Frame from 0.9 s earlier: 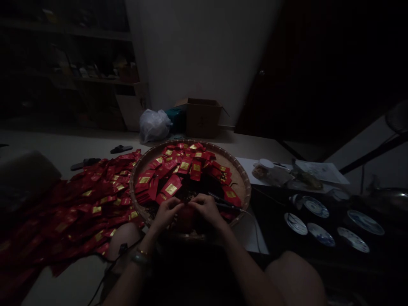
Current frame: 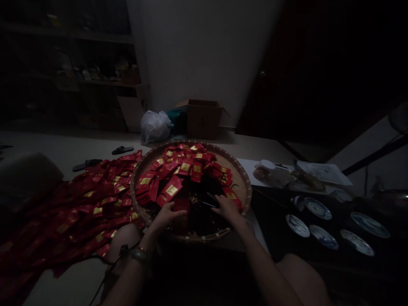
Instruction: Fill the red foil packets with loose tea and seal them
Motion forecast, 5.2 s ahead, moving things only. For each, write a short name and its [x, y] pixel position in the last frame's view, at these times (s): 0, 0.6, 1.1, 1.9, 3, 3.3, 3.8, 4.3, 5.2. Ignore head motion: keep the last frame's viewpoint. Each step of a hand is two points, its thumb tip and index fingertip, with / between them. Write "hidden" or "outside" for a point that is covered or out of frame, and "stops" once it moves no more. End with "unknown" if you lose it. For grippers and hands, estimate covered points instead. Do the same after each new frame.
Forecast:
black handheld heat sealer: [220, 203] [195, 207] [197, 206] [195, 208] [216, 202] [219, 207] stops
left hand: [189, 213]/[186, 208] [190, 217]/[189, 212] [190, 219]/[190, 214] [190, 219]/[189, 214] [182, 204]/[183, 204] [182, 203]/[184, 209] [181, 207]/[179, 202] [180, 208]/[179, 200] [171, 197]/[173, 194]
right hand: [213, 210]/[213, 199] [192, 213]/[188, 201] [194, 213]/[189, 201] [192, 213]/[187, 205] [213, 207]/[210, 197] [184, 204]/[182, 205] [189, 207]/[187, 204] [189, 207]/[186, 208] [194, 196]/[192, 194]

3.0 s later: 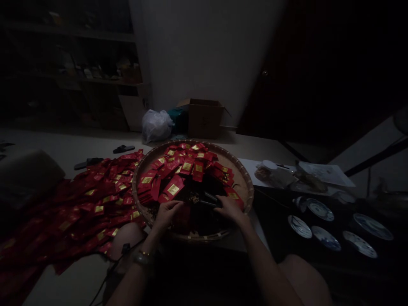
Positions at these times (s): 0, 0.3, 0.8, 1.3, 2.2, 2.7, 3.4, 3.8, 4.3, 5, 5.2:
black handheld heat sealer: [218, 202] [222, 208] [222, 208] [222, 208] [222, 208] [229, 210] [224, 198] stops
red foil packet: [172, 189] [172, 189] [172, 189] [172, 189] [172, 189] [173, 189] [174, 192] [173, 192] [170, 191] [186, 208] [184, 214]
left hand: [184, 203]/[185, 204] [184, 202]/[186, 209] [183, 207]/[181, 201] [182, 208]/[181, 200] [173, 197]/[174, 193] [172, 197]/[168, 193] [165, 194]/[167, 191] [167, 204]/[165, 198] [162, 199]/[164, 201] [187, 205]/[186, 190] [185, 203]/[186, 190]
right hand: [214, 207]/[212, 196] [186, 203]/[184, 204] [191, 206]/[189, 204] [191, 207]/[188, 208] [196, 196]/[194, 193] [204, 206]/[202, 207] [215, 206]/[211, 206] [197, 221]/[197, 207] [187, 216]/[186, 206] [193, 206]/[190, 193] [192, 207]/[187, 194]

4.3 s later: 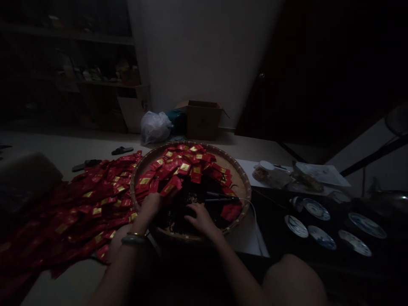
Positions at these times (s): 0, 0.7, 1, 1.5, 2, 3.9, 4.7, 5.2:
red foil packet: [168, 192] [184, 209] [182, 215] [182, 216] [186, 213] [183, 213] [181, 205] [184, 204]
left hand: [160, 200]/[162, 203] [184, 206]/[184, 191] [182, 204]/[184, 191] [184, 202]/[188, 203] [189, 201]/[192, 201] [178, 210]/[183, 205] [180, 206]/[179, 199] [185, 205]/[186, 195]
right hand: [185, 217]/[184, 207] [191, 207]/[188, 194] [190, 208]/[185, 196] [188, 206]/[185, 211] [184, 216]/[188, 218] [196, 187]/[181, 202] [195, 212]/[190, 206] [188, 192]/[187, 186]

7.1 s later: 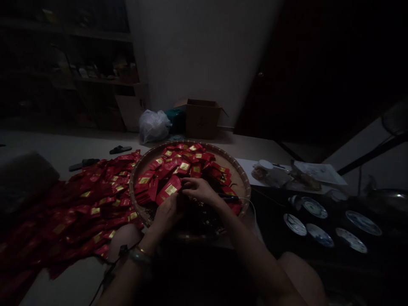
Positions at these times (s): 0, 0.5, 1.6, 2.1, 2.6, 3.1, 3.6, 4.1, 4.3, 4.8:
left hand: [181, 208]/[179, 195] [176, 212]/[181, 196] [180, 207]/[178, 206] [180, 212]/[183, 211] [178, 211]/[177, 211] [177, 209]/[176, 208] [183, 200]/[183, 197] [189, 199]/[187, 200] [190, 197]/[189, 198] [194, 205]/[192, 199]
right hand: [183, 190]/[181, 179] [179, 212]/[177, 208] [188, 197]/[182, 188] [193, 185]/[189, 185] [183, 216]/[188, 213] [183, 213]/[183, 210] [185, 197]/[186, 197] [186, 197]/[186, 196] [187, 194]/[188, 194] [189, 187]/[186, 188]

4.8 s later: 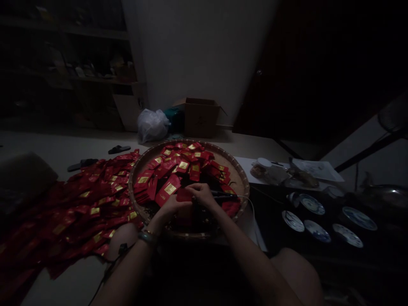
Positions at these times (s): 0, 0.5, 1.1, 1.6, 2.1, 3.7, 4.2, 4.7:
black handheld heat sealer: [223, 196] [219, 195] [195, 195] [197, 193] [194, 192] [219, 200] stops
left hand: [192, 203]/[191, 198] [192, 201]/[190, 195] [193, 207]/[194, 198] [194, 207]/[193, 204] [194, 207]/[193, 202] [185, 192]/[185, 200] [170, 190]/[170, 184] unknown
right hand: [187, 186]/[185, 187] [213, 203]/[211, 193] [189, 199]/[187, 193] [191, 199]/[190, 189] [191, 196]/[189, 195] [185, 195]/[186, 198] [208, 156]/[208, 156] [188, 191]/[186, 191]

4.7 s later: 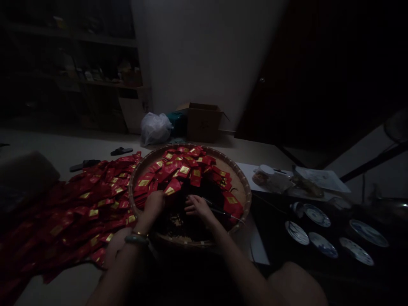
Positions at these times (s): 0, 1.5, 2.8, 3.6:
right hand: [188, 196]/[187, 196] [185, 212]/[184, 213] unknown

